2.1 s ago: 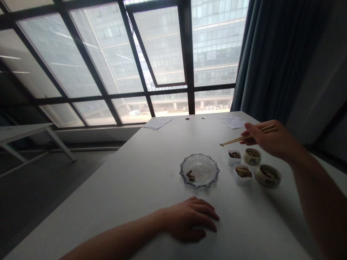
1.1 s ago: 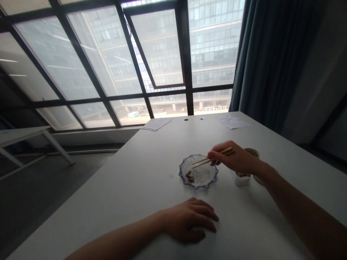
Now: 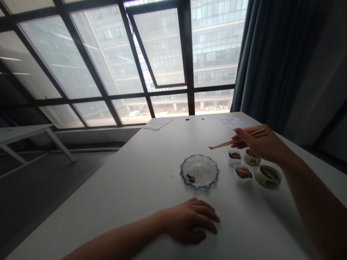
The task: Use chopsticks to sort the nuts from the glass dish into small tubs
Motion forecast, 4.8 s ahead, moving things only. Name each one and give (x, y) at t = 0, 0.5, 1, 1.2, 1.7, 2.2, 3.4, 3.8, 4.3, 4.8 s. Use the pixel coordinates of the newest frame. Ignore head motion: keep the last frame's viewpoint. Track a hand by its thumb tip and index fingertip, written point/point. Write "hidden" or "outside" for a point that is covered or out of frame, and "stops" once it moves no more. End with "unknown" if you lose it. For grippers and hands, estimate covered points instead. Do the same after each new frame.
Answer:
pair of wooden chopsticks: (239, 139) (255, 138) (210, 162) (206, 165) (218, 154) (262, 135) (206, 167) (205, 166) (254, 135) (255, 136)
small brown nut: hidden hidden hidden (188, 176) (196, 164) (235, 147) hidden hidden hidden hidden
small brown nut: hidden hidden hidden hidden hidden hidden hidden (191, 176) (225, 144) hidden
right hand: (232, 130)/(231, 139) (244, 128)/(246, 137) (202, 156)/(205, 165) (198, 160)/(202, 169) (211, 144)/(212, 154) (253, 122)/(255, 134) (200, 166)/(202, 172) (198, 162)/(201, 171) (246, 124)/(245, 135) (245, 124)/(247, 135)

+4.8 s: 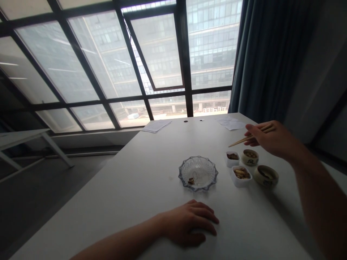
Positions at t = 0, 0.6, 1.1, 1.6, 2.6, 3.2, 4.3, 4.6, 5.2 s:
pair of wooden chopsticks: (252, 137) (207, 166) (206, 165) (257, 135) (212, 166) (210, 166) (248, 138) (220, 161) (208, 169)
small brown nut: hidden hidden (189, 178) (232, 146) hidden hidden hidden hidden hidden
right hand: (241, 125)/(244, 136) (200, 162)/(204, 171) (198, 157)/(202, 167) (247, 125)/(249, 134) (205, 164)/(207, 171) (202, 159)/(205, 168) (237, 130)/(241, 138) (211, 152)/(215, 162) (197, 164)/(203, 173)

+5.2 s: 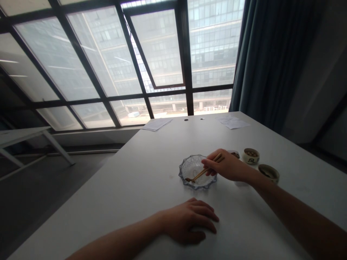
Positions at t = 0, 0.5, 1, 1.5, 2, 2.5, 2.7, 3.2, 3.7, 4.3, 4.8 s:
pair of wooden chopsticks: (208, 168) (241, 140) (247, 139) (208, 166) (203, 169) (204, 168) (206, 164) (259, 134) (236, 143) (205, 166) (206, 165)
small brown nut: (193, 181) (213, 151) hidden hidden hidden hidden hidden hidden hidden hidden hidden
small brown nut: (188, 179) (188, 179) (188, 179) (188, 179) (188, 179) (189, 177) (189, 174) (236, 147) hidden hidden hidden
right hand: (198, 163)/(204, 171) (231, 131)/(232, 140) (236, 130)/(240, 139) (200, 161)/(204, 170) (195, 162)/(200, 172) (195, 161)/(200, 172) (199, 154)/(203, 164) (251, 120)/(252, 132) (228, 132)/(229, 141) (197, 159)/(202, 170) (197, 157)/(202, 167)

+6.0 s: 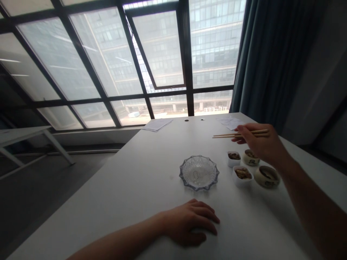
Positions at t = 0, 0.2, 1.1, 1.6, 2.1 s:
pair of wooden chopsticks: (241, 134) (226, 142) (211, 175) stops
left hand: (205, 243)/(217, 237) (205, 243)/(217, 237) (205, 244)/(217, 238) (207, 246)/(221, 230) (211, 257)/(222, 219)
right hand: (234, 127)/(233, 132) (220, 138)/(218, 142) (208, 190)/(206, 175) (216, 220)/(215, 181) (229, 247)/(220, 210)

